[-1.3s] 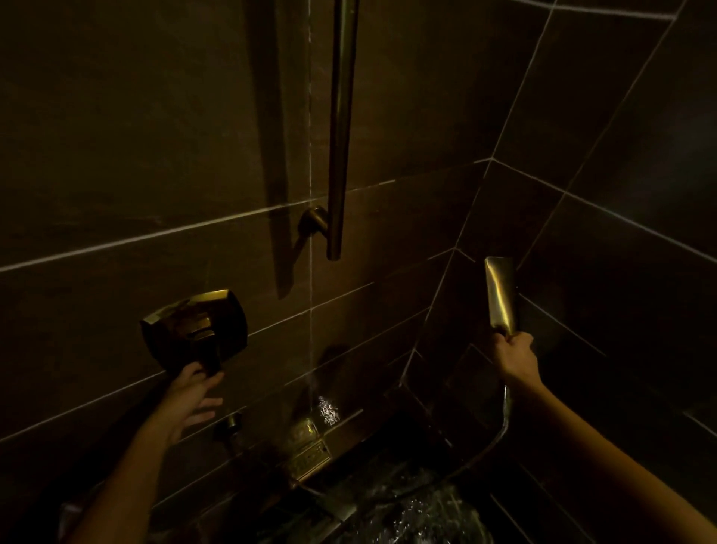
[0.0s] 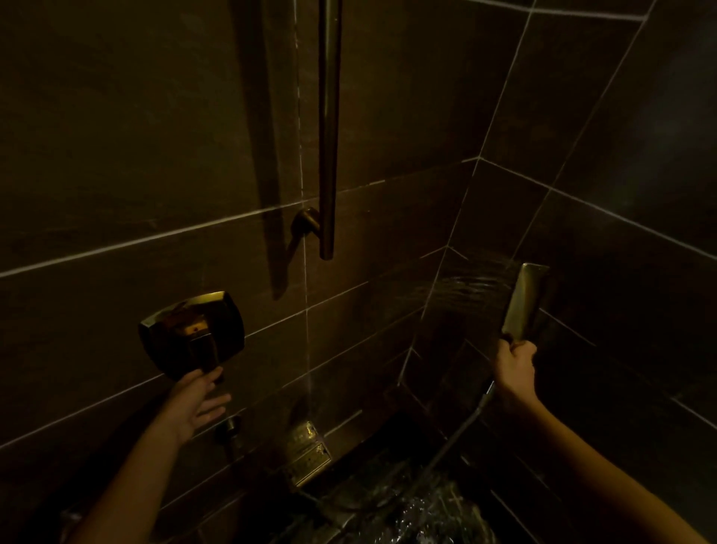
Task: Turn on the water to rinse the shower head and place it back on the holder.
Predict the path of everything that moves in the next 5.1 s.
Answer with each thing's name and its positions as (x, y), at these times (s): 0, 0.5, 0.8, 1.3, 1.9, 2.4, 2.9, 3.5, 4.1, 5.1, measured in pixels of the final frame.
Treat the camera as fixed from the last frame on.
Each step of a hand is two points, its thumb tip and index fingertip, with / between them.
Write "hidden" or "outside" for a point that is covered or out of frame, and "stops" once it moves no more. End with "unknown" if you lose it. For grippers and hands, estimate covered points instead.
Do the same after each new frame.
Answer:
rectangular chrome handheld shower head with hose: (523, 310) (490, 322) (499, 315) (484, 328) (468, 319) (466, 301) (415, 248) (412, 150) outside outside
left hand: (221, 374)/(205, 369) (219, 371)/(211, 365) (216, 364)/(216, 360) (205, 359)/(216, 367) (205, 365)/(207, 366) (333, 363)/(336, 355) (399, 338)/(402, 323) (409, 254)/(395, 230) (453, 94)/(448, 80) outside
right hand: (504, 342)/(510, 350) (493, 356)/(505, 361) (492, 348)/(501, 355) (481, 360)/(495, 366) (474, 353)/(479, 350) (450, 332)/(442, 327) (406, 273)/(399, 266) (399, 189)/(394, 186) (463, 1)/outside outside

